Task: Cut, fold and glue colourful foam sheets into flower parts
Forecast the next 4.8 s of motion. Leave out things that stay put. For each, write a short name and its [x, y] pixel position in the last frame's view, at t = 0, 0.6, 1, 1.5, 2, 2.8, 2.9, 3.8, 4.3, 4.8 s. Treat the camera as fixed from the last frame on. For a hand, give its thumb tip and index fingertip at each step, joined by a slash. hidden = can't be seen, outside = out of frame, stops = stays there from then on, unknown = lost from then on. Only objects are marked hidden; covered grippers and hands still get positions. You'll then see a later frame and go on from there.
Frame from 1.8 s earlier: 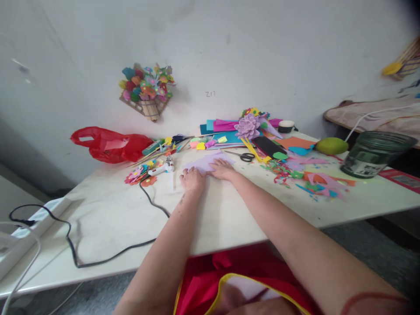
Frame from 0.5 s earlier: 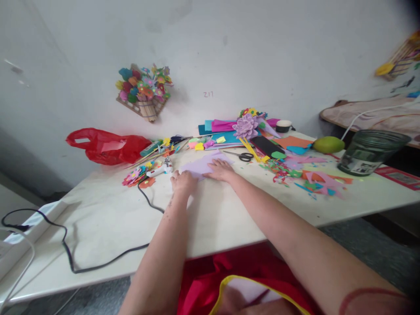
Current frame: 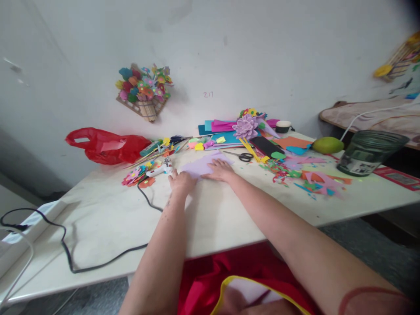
left hand: [196, 178]/[189, 177] [200, 175]/[191, 167] [200, 175]/[192, 167] [200, 176]/[193, 168] [200, 175]/[192, 168] [202, 174]/[197, 169] [201, 175]/[197, 169] [197, 175]/[192, 169] stops
right hand: [202, 176]/[207, 163] [201, 176]/[207, 164] [202, 176]/[207, 164] [206, 172]/[206, 165] [216, 168]/[210, 161] [215, 169]/[207, 163] [215, 169]/[208, 163] [204, 172]/[209, 163] [205, 170]/[208, 163] [219, 165]/[218, 160]

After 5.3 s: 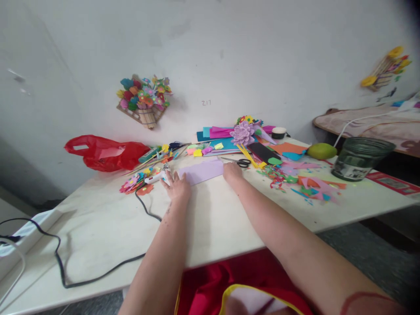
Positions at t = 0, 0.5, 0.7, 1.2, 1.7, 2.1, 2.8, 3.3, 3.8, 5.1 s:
lilac foam sheet: [203, 171] [205, 170] [203, 174] [201, 174] [205, 184] [205, 184] [206, 171] stops
white hot glue gun with black cord: [157, 176] [157, 176] [157, 176] [157, 176] [157, 176] [157, 176] [159, 176] [163, 175] [173, 169] [219, 159]
left hand: [187, 181]/[185, 175] [206, 182]/[203, 175] [198, 180]/[195, 172] [202, 182]/[194, 181] [196, 178]/[191, 176] [195, 176]/[192, 174] [176, 182]/[174, 177] [172, 181]/[168, 184] [176, 172]/[176, 175] [190, 176]/[189, 178]
right hand: [227, 169]/[224, 168] [221, 169]/[222, 167] [218, 171]/[221, 169] [212, 177]/[213, 173] [212, 176]/[214, 173] [211, 175]/[212, 169] [216, 165]/[216, 162] [212, 170]/[213, 167] [204, 172]/[202, 172] [218, 156]/[217, 156]

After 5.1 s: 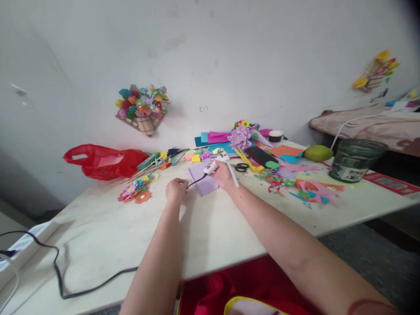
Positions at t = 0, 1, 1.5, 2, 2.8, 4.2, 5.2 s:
lilac foam sheet: [203, 179] [203, 179] [203, 177] [203, 182] [208, 189] stops
white hot glue gun with black cord: [216, 164] [220, 163] [218, 162] [224, 157] [221, 165] stops
left hand: [188, 182]/[187, 184] [188, 182]/[183, 181] [199, 187]/[196, 185] [185, 186]/[186, 185] [190, 186]/[191, 186] [194, 188]/[192, 189] [194, 188]/[193, 190]
right hand: [216, 162]/[215, 162] [210, 165]/[209, 163] [207, 164]/[207, 165] [214, 158]/[213, 160] [214, 169]/[217, 172] [218, 168]/[220, 172] unknown

